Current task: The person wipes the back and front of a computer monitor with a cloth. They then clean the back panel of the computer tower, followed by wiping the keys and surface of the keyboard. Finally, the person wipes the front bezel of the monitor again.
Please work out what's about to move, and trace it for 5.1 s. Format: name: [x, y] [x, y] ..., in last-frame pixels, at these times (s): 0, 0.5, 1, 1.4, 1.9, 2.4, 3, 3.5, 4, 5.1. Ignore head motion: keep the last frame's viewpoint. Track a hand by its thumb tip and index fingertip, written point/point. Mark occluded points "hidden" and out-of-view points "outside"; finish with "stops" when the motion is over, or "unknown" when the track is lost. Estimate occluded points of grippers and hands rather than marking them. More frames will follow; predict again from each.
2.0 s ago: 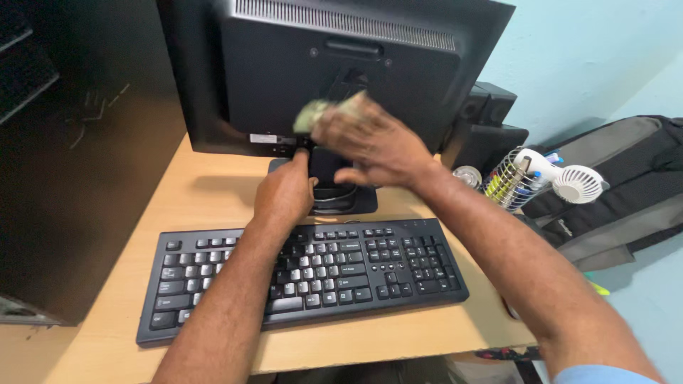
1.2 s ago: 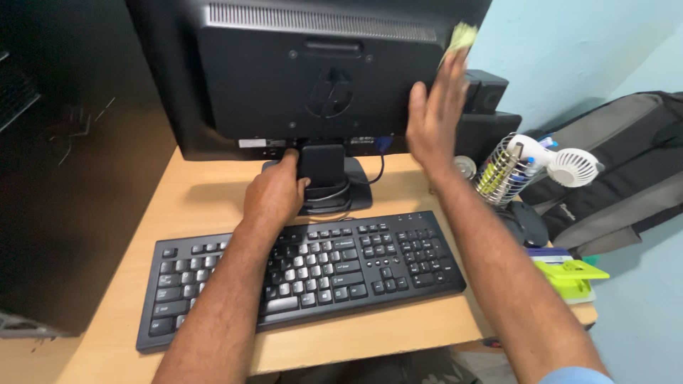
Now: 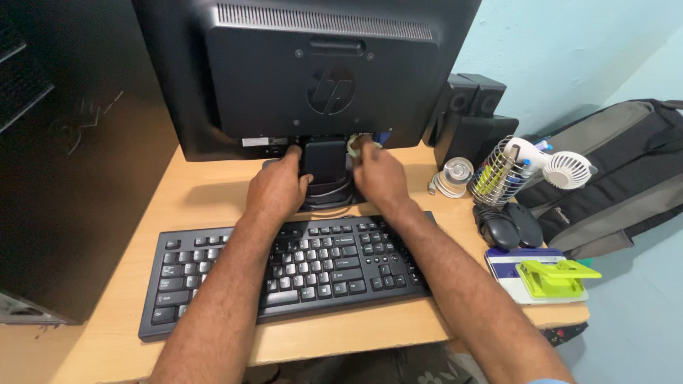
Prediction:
light green cloth: [356, 145] [344, 140] [353, 155] [360, 165] [365, 152] [310, 210] [343, 181] [331, 214] [357, 185] hidden
black HP monitor: [317, 77] [317, 77] [317, 77] [317, 77] [317, 77] [306, 84] [284, 106] [290, 128] [306, 131] [339, 76]
left hand: [309, 179]/[295, 155] [308, 178]/[295, 152] [305, 178]/[293, 151] [305, 179]/[295, 154] [212, 126]/[218, 127] [170, 111]/[168, 125] [247, 205]/[219, 208] [262, 239]/[235, 238] [367, 251]/[334, 242] [329, 145]/[291, 138]
right hand: [360, 157]/[363, 145] [348, 148]/[346, 139] [338, 148]/[334, 139] [374, 155]/[372, 148] [377, 141]/[372, 140] [324, 197]/[318, 201] [360, 162]/[354, 162] [348, 200]/[343, 204] [368, 175]/[359, 172] [447, 91]/[435, 88]

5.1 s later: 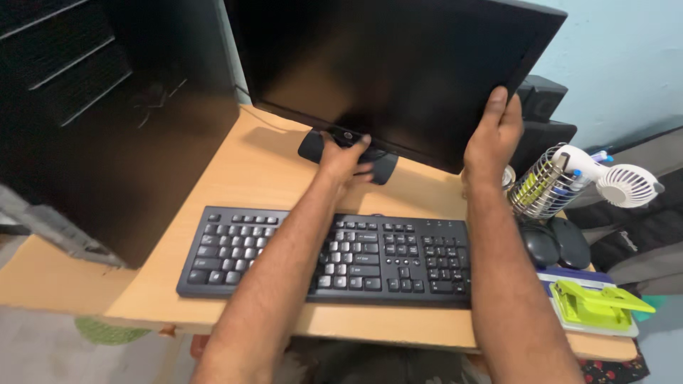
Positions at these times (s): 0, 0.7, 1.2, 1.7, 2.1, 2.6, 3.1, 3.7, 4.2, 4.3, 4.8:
light green cloth: hidden hidden hidden hidden [368, 139] [368, 170] [331, 185] [282, 182] [257, 152] [253, 146] [230, 119]
black HP monitor: [384, 69] [371, 60] [349, 64] [355, 53] [366, 56] [344, 68] stops
left hand: [368, 138]/[334, 127] [382, 199]/[369, 163] [380, 203]/[363, 155] [391, 192]/[370, 154] [382, 193]/[363, 168] [322, 295]/[337, 215] [319, 180]/[316, 185] [301, 204]/[283, 189] [285, 145]/[284, 125] [286, 133]/[282, 118] [268, 114]/[270, 113]
right hand: [498, 90]/[486, 87] [344, 37]/outside unknown

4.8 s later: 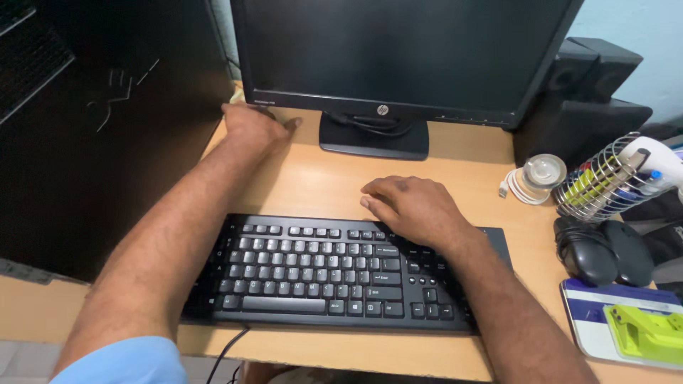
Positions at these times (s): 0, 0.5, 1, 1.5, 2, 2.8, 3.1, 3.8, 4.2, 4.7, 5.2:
light green cloth: [237, 96] [241, 104] [245, 112] [222, 132] [107, 325] [146, 220] outside outside outside outside outside
black keyboard: [350, 272] [350, 272] [350, 272] [362, 269] [368, 257] [373, 249] stops
left hand: [282, 91]/[283, 88] [310, 144]/[309, 116] [292, 144]/[261, 107] [260, 156]/[234, 134] [133, 345]/[124, 332] outside [65, 252]/outside [132, 248]/outside [142, 249]/outside [119, 259]/outside [43, 287]/outside
right hand: [366, 200]/[368, 193] [370, 203]/[372, 198] [319, 330]/[295, 236] [331, 333]/[285, 241] [327, 328]/[288, 235] [139, 176]/[141, 170] outside outside outside outside [48, 275]/outside

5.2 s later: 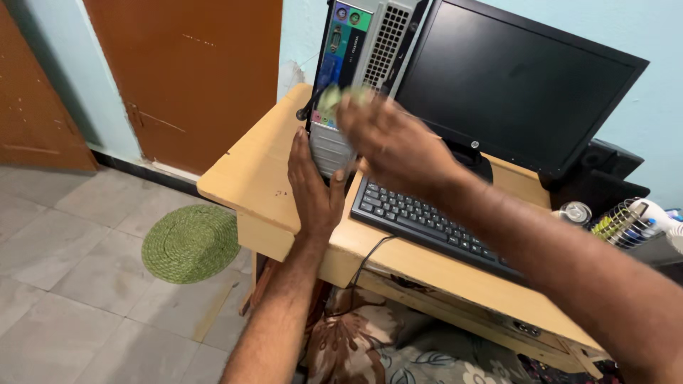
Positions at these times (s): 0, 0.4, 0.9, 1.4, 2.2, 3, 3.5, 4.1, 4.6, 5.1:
light green cloth: [339, 101] [329, 96] [306, 145] [308, 160] [321, 204] [322, 187] [323, 160] [330, 110] [333, 100] [328, 104]
left hand: [340, 168]/[303, 134] [324, 172]/[294, 138] [279, 168]/[294, 140] [290, 162]/[295, 149] [312, 212]/[308, 213] [319, 199]/[315, 186] [317, 147]/[313, 140] [325, 126]/[324, 112] [333, 120]/[333, 107] [332, 119]/[328, 105]
right hand: [349, 160]/[338, 100] [341, 159]/[339, 92] [349, 195]/[321, 157] [343, 201]/[314, 178] [327, 217]/[322, 206] [329, 203]/[329, 197] [353, 183]/[355, 168] [354, 182]/[351, 170] stops

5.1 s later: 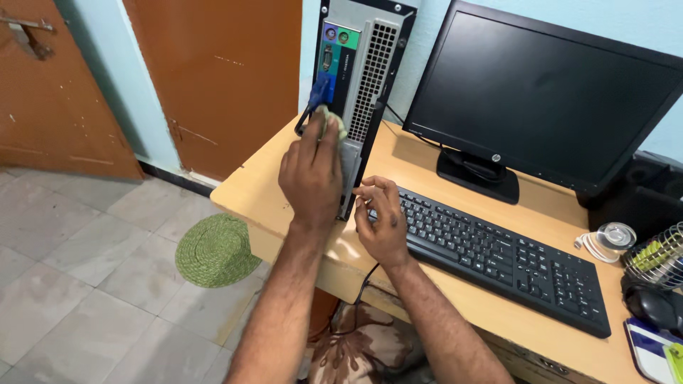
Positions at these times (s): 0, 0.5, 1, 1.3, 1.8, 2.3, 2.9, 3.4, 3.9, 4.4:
light green cloth: [332, 123] [313, 196] [320, 204] [329, 220] [354, 179] [333, 108] [332, 169] [344, 75] [319, 17] [355, 39]
left hand: [335, 138]/[332, 124] [310, 208]/[307, 200] [304, 204]/[302, 199] [326, 213]/[328, 211] [364, 209]/[303, 152] [349, 206]/[295, 152] [353, 199]/[292, 158] [354, 197]/[287, 153] stops
right hand: [360, 200]/[356, 192] [358, 199]/[354, 191] [357, 200]/[355, 195] [332, 221]/[333, 211] [357, 176]/[361, 178] [351, 115]/[338, 109] [353, 165]/[340, 162] [361, 98]/[343, 52] [338, 83]/[327, 7] [375, 46]/[360, 46]

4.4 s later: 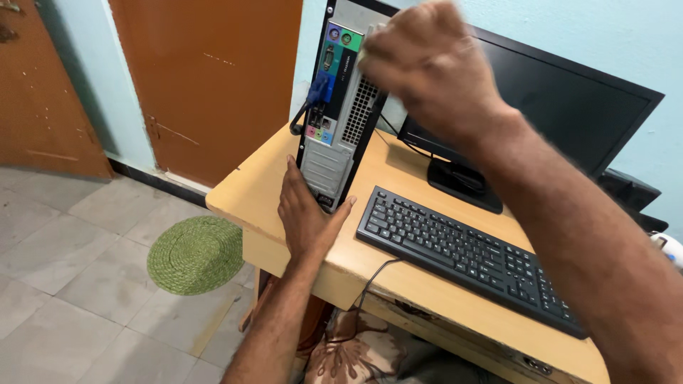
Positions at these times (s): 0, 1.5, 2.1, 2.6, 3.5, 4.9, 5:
light green cloth: [366, 48] hidden [374, 147] [361, 114] [378, 94] [374, 114] [373, 121]
left hand: [352, 200]/[287, 158] [331, 182]/[293, 155] [339, 194]/[274, 148] [385, 35]/outside [384, 38]/outside [374, 91]/[363, 70] [377, 92]/[364, 70]
right hand: [385, 55]/[371, 55] [340, 225]/[341, 220] [384, 144]/[384, 140] [346, 137]/[362, 113] [372, 83]/[378, 75] [377, 93]/[372, 92] [376, 96]/[362, 98]

